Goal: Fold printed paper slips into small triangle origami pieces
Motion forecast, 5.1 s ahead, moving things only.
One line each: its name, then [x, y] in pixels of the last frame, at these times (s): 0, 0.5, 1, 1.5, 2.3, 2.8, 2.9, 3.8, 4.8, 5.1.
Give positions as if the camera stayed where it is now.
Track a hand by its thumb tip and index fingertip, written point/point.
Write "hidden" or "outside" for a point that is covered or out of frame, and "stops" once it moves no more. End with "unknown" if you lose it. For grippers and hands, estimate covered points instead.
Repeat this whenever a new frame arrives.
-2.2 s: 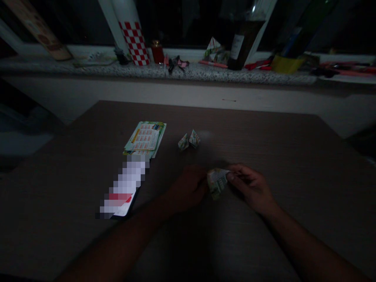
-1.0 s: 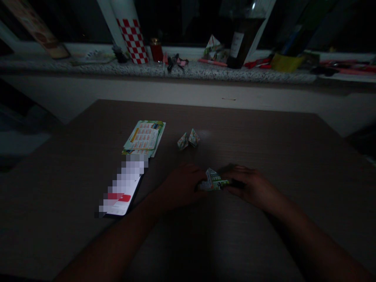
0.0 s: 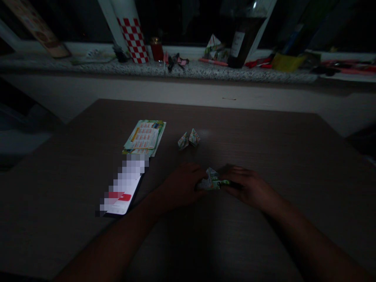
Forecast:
left hand: [206, 193]/[208, 182] [202, 192]/[211, 181] [200, 190]/[215, 185] [200, 190]/[213, 185] [210, 191]/[214, 187] [210, 191]/[212, 188] [210, 191]/[212, 188] [205, 185]/[210, 183] [205, 178]/[209, 178] [204, 178]/[210, 177]
right hand: [223, 188]/[218, 184] [223, 188]/[217, 183] [223, 188]/[217, 184] [221, 190]/[216, 183] [222, 189]/[217, 186] [220, 192]/[213, 186] [218, 192]/[212, 186] [219, 186]/[211, 187] [217, 181]/[208, 176] [216, 181]/[209, 177]

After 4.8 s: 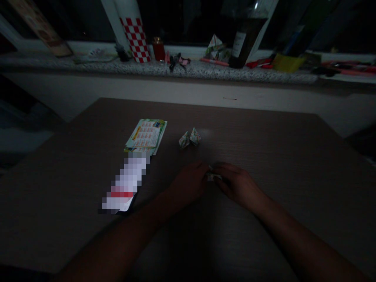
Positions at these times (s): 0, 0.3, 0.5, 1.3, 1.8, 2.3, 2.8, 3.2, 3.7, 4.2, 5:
folded printed paper slip: [212, 175] [212, 175] [212, 175] [212, 175] [212, 175] [211, 175] [209, 174] [210, 175] [210, 174] [217, 172] [221, 169]
left hand: [206, 176]/[210, 176] [205, 177]/[210, 175] [205, 176]/[210, 175] [205, 175]/[211, 172] [210, 177]/[210, 172] [203, 176]/[209, 169] [191, 176]/[195, 172] [199, 178]/[199, 178] [201, 179]/[200, 179] [206, 177]/[205, 177] [211, 173]/[211, 177]
right hand: [217, 179]/[208, 174] [217, 179]/[210, 176] [217, 179]/[209, 177] [218, 179]/[212, 178] [224, 179]/[213, 178] [224, 178]/[214, 178] [225, 179]/[214, 177] [224, 180]/[212, 173] [214, 180]/[209, 166] [219, 176]/[222, 167] [223, 172]/[229, 166]

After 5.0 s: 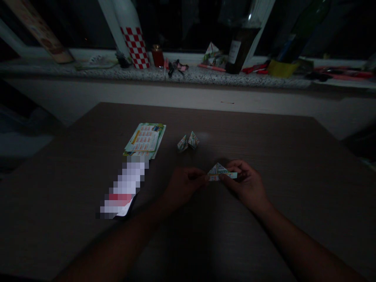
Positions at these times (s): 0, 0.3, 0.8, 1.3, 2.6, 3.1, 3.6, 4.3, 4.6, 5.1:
folded printed paper slip: [219, 172] [219, 172] [218, 172] [220, 170] [209, 171] [208, 176] [210, 180] [213, 175] [215, 172] [212, 170]
left hand: [209, 177]/[209, 180] [210, 174]/[209, 184] [210, 176]/[209, 182] [211, 175]/[210, 179] [213, 176]/[214, 179] [214, 179]/[215, 187] [216, 184]/[215, 191] [214, 182]/[213, 172] [209, 182]/[207, 173] [206, 179]/[205, 170]
right hand: [220, 176]/[227, 169] [220, 176]/[228, 169] [220, 175]/[227, 165] [216, 181]/[223, 163] [223, 176]/[227, 166] [222, 178]/[219, 180] [223, 179]/[225, 191] [228, 176]/[233, 193] [230, 172]/[233, 189] [224, 174]/[224, 180]

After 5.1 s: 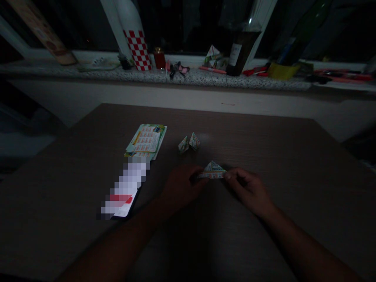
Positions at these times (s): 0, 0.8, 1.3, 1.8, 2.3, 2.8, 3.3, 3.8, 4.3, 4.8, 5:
folded printed paper slip: [213, 171] [214, 173] [213, 178] [217, 183] [214, 183] [216, 184] [214, 191] [215, 194] [216, 195] [213, 193] [212, 190]
left hand: [207, 180]/[206, 171] [208, 176]/[206, 172] [212, 184]/[213, 176] [214, 191]/[218, 180] [217, 185]/[213, 178] [214, 183]/[211, 191] [214, 185]/[211, 191] [213, 186]/[214, 189] [215, 187]/[215, 188] [214, 185]/[215, 186] [212, 182]/[213, 183]
right hand: [225, 175]/[225, 182] [222, 181]/[221, 180] [217, 181]/[220, 189] [220, 186]/[220, 195] [221, 187]/[219, 194] [220, 182]/[222, 193] [218, 188]/[218, 193] [218, 187]/[217, 190] stops

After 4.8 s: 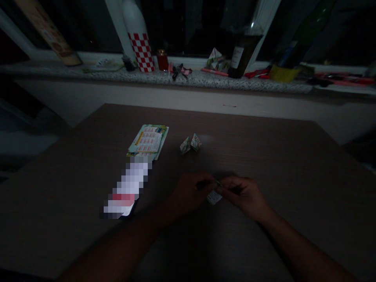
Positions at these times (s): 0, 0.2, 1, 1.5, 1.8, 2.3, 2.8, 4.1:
folded printed paper slip: [214, 193] [214, 190] [215, 194] [216, 193] [215, 187] [215, 185] [217, 196] [216, 180]
left hand: [215, 186]/[217, 187] [213, 183]/[215, 184] [214, 186]/[215, 186] [213, 186]/[212, 188] [212, 182]/[210, 185] [212, 181]/[210, 182] [215, 189]/[214, 190] [211, 177]/[208, 171]
right hand: [217, 190]/[216, 192] [218, 189]/[217, 190] [220, 186]/[220, 190] [219, 187]/[219, 191] [218, 189]/[217, 189] [219, 188]/[218, 185] [220, 186]/[219, 189] [225, 180]/[224, 178]

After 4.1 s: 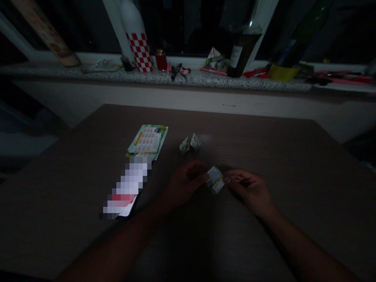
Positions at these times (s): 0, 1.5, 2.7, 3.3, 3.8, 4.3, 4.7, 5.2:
folded printed paper slip: [215, 179] [218, 182] [216, 187] [217, 187] [220, 182] [222, 184] stops
left hand: [210, 177]/[208, 171] [212, 178]/[210, 182] [214, 177]/[216, 181] [214, 178]/[216, 183] [219, 184]/[218, 180] [219, 184]/[217, 189] stops
right hand: [224, 179]/[223, 178] [226, 177]/[229, 184] [216, 188]/[218, 193] [220, 184]/[216, 193] [225, 179]/[221, 190] [220, 182]/[220, 192] [223, 180]/[222, 186] [222, 181]/[221, 188]

